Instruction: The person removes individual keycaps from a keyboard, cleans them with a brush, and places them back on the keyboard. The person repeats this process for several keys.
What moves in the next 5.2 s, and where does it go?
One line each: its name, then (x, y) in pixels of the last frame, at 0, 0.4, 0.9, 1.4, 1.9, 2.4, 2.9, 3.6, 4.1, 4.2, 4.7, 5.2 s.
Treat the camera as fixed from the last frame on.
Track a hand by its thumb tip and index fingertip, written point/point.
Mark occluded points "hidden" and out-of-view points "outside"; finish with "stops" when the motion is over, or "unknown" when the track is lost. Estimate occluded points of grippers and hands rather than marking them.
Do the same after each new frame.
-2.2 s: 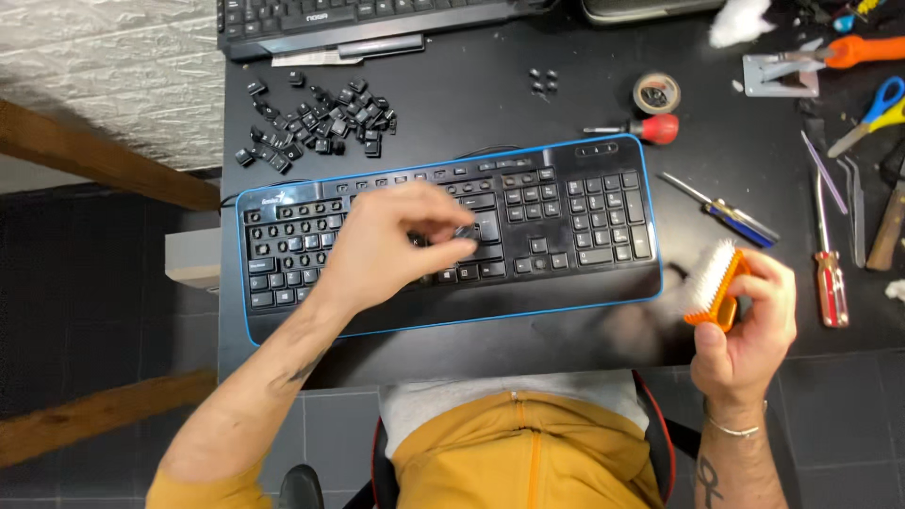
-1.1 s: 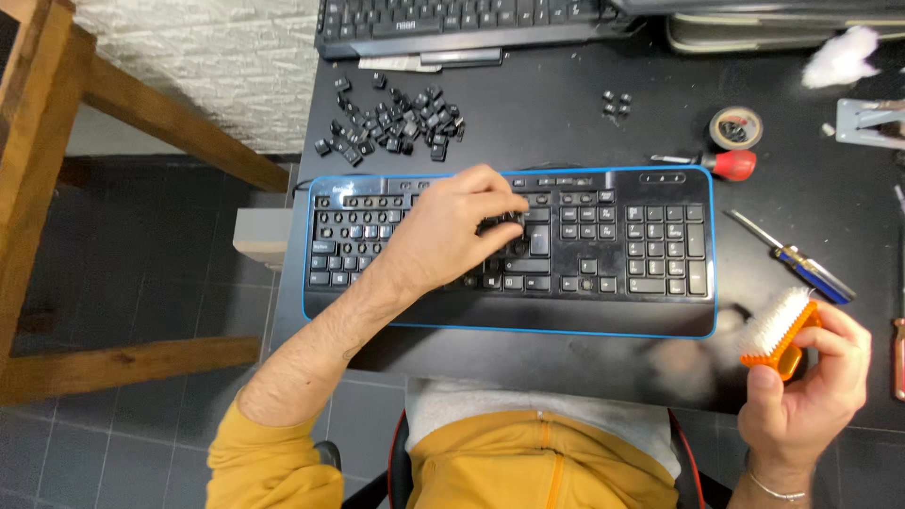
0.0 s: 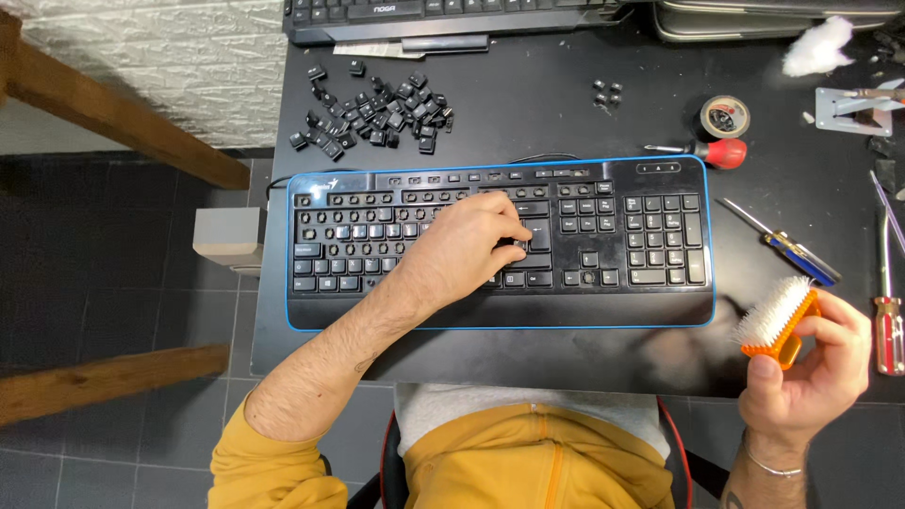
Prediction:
left hand: (524, 252)/(528, 237) (522, 252)/(511, 253) (530, 251)/(529, 241) (503, 253)/(515, 261) (497, 249)/(511, 266) (495, 196)/(516, 184) (523, 244)/(524, 184) (505, 200)/(511, 164) (507, 229)/(506, 163) (507, 228)/(506, 160) (520, 251)/(516, 169) (489, 197)/(517, 164)
right hand: (761, 358)/(793, 330) (757, 358)/(791, 328) (757, 354)/(788, 326) (751, 350)/(783, 325) (750, 349)/(784, 325) (752, 355)/(786, 330) (752, 354)/(784, 327) (748, 350)/(782, 324) stops

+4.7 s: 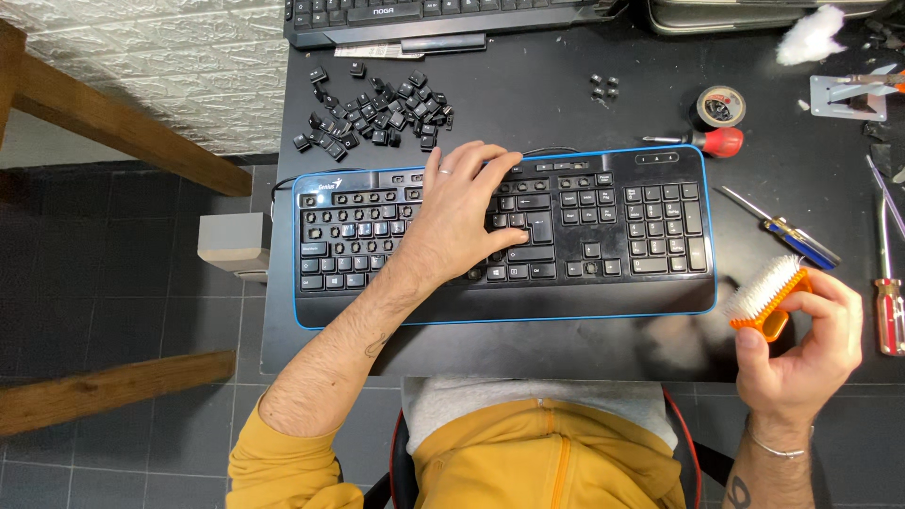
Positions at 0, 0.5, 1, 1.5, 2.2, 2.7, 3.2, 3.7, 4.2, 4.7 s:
black keycap: (318, 75) (318, 75) (318, 75) (318, 75) (318, 75) (318, 75) (319, 75) (321, 75) (324, 40) (583, 199)
left hand: (524, 243)/(519, 162) (493, 190)/(520, 156) (510, 191)/(523, 166) (495, 187)/(524, 161) (511, 194)/(525, 164) (497, 188)/(519, 157) (322, 64)/(336, 55) (316, 65)/(316, 67) (313, 32)/(318, 40) (571, 207)/(586, 191)

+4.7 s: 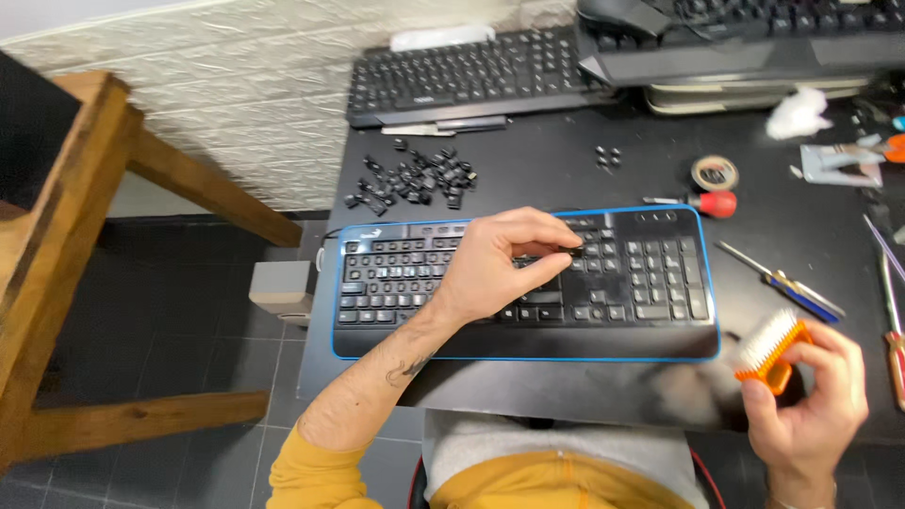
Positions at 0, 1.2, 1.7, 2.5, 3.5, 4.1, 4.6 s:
orange brush with white bristles: (772, 349) (703, 302) (681, 310) (680, 392) (686, 359) (673, 363) (679, 320)
black keycap: (575, 252) (615, 326) (612, 306) (611, 330) (613, 317) (614, 302) (613, 310)
left hand: (566, 258)/(577, 245) (610, 338)/(617, 325) (603, 319)/(611, 306) (607, 348)/(627, 309) (604, 330)/(614, 313) (598, 313)/(605, 300) (603, 324)/(615, 299)
right hand: (751, 378)/(784, 355) (673, 315)/(719, 319) (654, 326)/(699, 324) (692, 461)/(687, 399) (666, 407)/(701, 369) (665, 407)/(682, 370) (634, 340)/(693, 336)

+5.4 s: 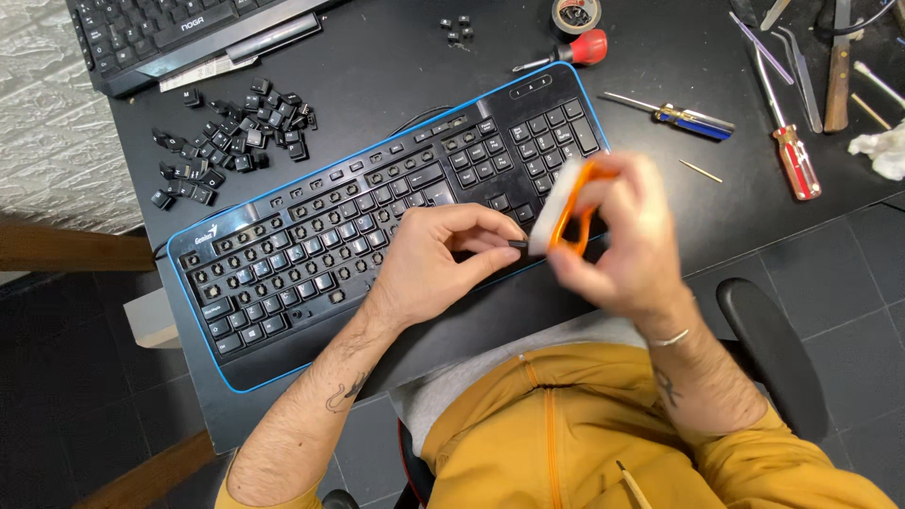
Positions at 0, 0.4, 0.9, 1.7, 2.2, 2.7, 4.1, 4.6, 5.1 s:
orange brush with white bristles: (568, 208) (570, 206) (568, 266) (579, 198) (567, 200) (560, 311) (576, 191) (620, 224) (615, 230)
black keycap: (519, 245) (512, 232) (511, 233) (514, 241) (507, 241) (497, 229) (503, 246) (415, 175) (363, 278)
left hand: (517, 253)/(517, 232) (507, 241)/(511, 215) (506, 244)/(507, 219) (512, 251)/(511, 227) (507, 251)/(504, 229) (501, 235)/(500, 214) (506, 258)/(506, 230) (428, 186)/(423, 163) (373, 281)/(366, 268)
right hand: (545, 254)/(583, 213) (533, 251)/(581, 219) (578, 329)/(583, 264) (550, 237)/(592, 211) (536, 235)/(579, 209) (570, 386)/(568, 312) (548, 232)/(592, 203) (598, 254)/(630, 228) (597, 264)/(627, 230)

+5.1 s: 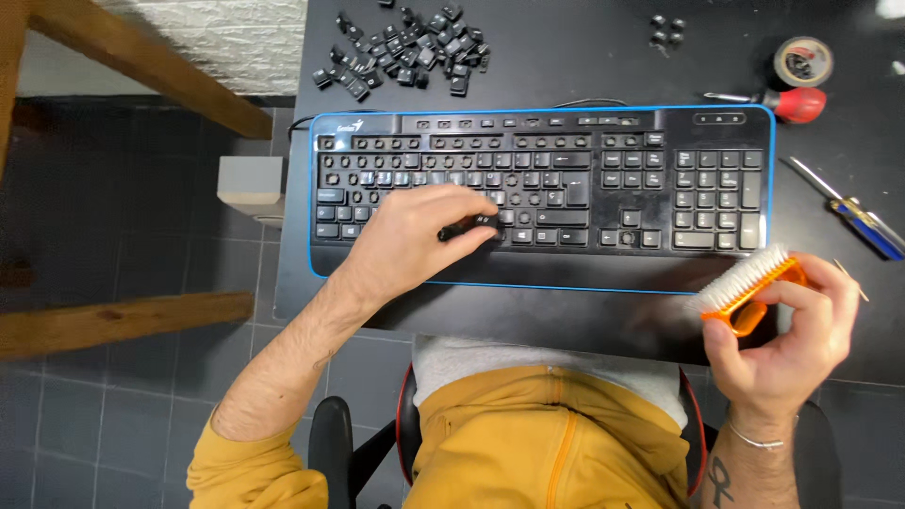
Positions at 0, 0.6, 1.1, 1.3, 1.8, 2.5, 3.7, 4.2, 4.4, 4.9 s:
black keycap: (485, 222) (493, 236) (499, 235) (497, 236) (498, 236) (500, 235) (475, 238) hidden hidden hidden
small black button cap: (659, 35) (659, 35) (659, 35) (659, 35) (659, 35) (659, 35) (659, 35) (659, 35) (659, 35) (652, 59)
left hand: (492, 228)/(492, 213) (498, 245)/(494, 227) (503, 247)/(502, 227) (502, 246)/(500, 229) (503, 247)/(502, 227) (502, 238)/(498, 238) (474, 223)/(467, 212) (498, 230)/(509, 203) (528, 214)/(544, 184) (654, 44)/(666, 32)

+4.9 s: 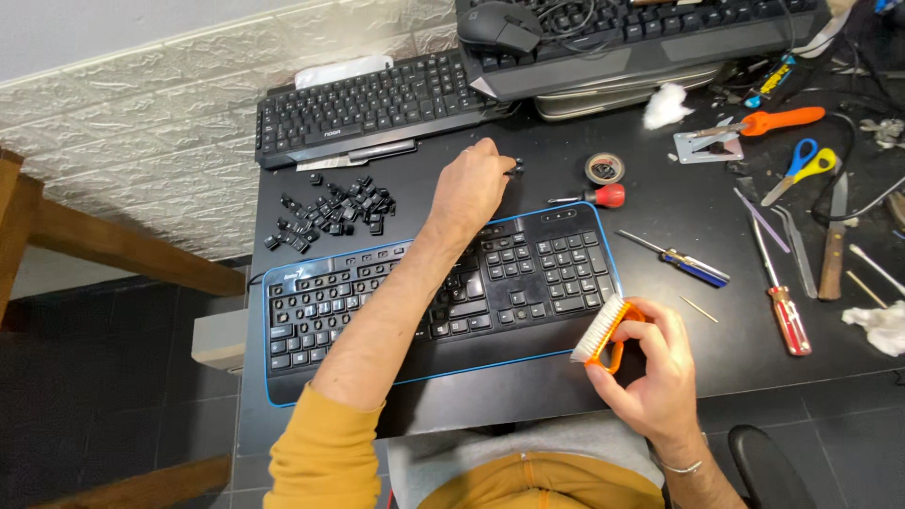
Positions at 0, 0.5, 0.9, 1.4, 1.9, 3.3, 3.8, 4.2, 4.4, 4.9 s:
orange brush with white bristles: (607, 334) (608, 335) (610, 334) (568, 350) (552, 333) (525, 394) (544, 350) (555, 337) (533, 377) (524, 401)
small black button cap: (500, 190) (491, 212) (483, 234) (508, 307) hidden (521, 328) (525, 336) (523, 331) (522, 329) (521, 323)
left hand: (505, 179)/(511, 170) (499, 173)/(502, 174) (478, 241)/(485, 239) (507, 312)/(509, 295) (521, 336)/(526, 306) (520, 331)/(513, 309) (523, 340)/(516, 316) (523, 343)/(519, 322) (521, 341)/(519, 318) (518, 324)/(516, 303)
right hand: (593, 362)/(616, 338) (595, 364)/(618, 338) (596, 360)/(619, 336) (554, 400)/(579, 350) (525, 372)/(562, 337) (504, 441)/(535, 396) (519, 386)/(551, 353) (525, 375)/(566, 344) (508, 426)/(544, 384) (503, 452)/(531, 406)

